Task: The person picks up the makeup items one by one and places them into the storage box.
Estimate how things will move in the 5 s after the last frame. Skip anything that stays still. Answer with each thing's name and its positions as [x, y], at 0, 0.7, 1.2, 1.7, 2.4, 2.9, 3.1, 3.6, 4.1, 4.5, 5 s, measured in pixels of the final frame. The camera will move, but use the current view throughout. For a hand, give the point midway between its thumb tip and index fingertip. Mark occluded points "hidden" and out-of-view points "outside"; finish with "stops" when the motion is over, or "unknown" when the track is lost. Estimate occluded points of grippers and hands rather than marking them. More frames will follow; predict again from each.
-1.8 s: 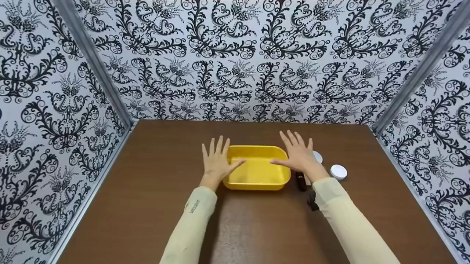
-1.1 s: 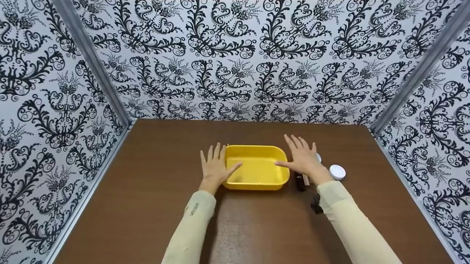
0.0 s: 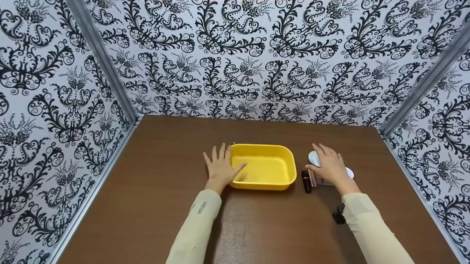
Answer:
small white round jar: [350, 173] [350, 173] [350, 173] [350, 173] [344, 173] [343, 172] [343, 172] [343, 174] [347, 171] [343, 166] [337, 159]
right hand: [312, 157] [325, 163] [332, 167] [339, 172] [343, 176] [343, 175] [343, 176] [345, 177] [347, 173] [343, 168] [337, 161]

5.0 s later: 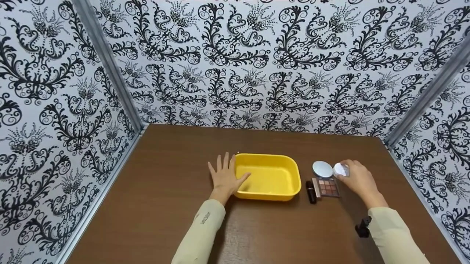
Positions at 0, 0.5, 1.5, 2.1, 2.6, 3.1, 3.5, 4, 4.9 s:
small white round jar: [342, 170] [330, 165] [304, 159] [289, 161] [279, 163] [270, 164] [262, 167] [251, 168] [242, 169]
right hand: [341, 171] [331, 166] [304, 160] [288, 163] [278, 166] [270, 167] [261, 169] [251, 170] [244, 172]

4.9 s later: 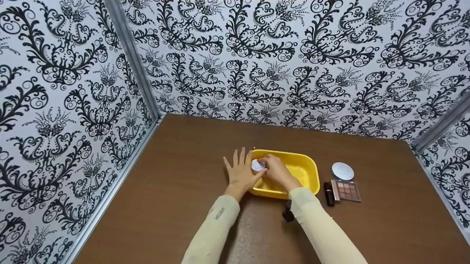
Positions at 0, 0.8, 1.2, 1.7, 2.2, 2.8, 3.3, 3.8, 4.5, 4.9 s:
right hand: [260, 169] [265, 164] [271, 161] [279, 157] [289, 156] [305, 156] [319, 157] [331, 161] [340, 170] [343, 171]

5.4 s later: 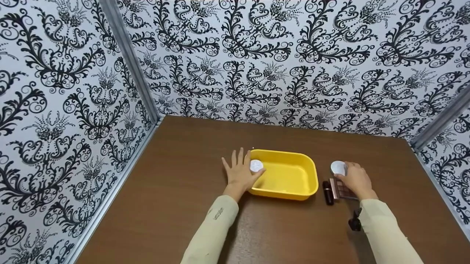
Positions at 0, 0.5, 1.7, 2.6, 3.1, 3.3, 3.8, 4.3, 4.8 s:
flat white round compact: [340, 169] [340, 169] [339, 168] [335, 165] [331, 162] [330, 161] [324, 159] [316, 160] [308, 159]
right hand: [342, 171] [342, 171] [341, 171] [338, 167] [334, 164] [333, 163] [326, 161] [318, 161] [311, 161]

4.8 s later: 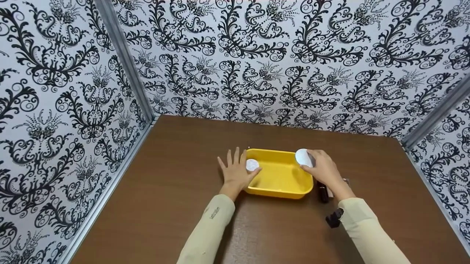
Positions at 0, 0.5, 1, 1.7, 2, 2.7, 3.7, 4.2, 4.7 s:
flat white round compact: [304, 158] [296, 158] [290, 160] [283, 162] [279, 163] [274, 166] [268, 170] stops
right hand: [306, 160] [298, 161] [291, 163] [284, 165] [281, 166] [274, 168] [269, 173] stops

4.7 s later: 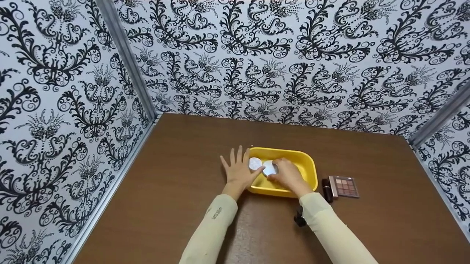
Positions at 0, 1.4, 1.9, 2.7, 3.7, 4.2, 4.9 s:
right hand: [271, 172] [276, 169] [285, 168] [309, 173] [329, 195] [330, 199] [327, 199]

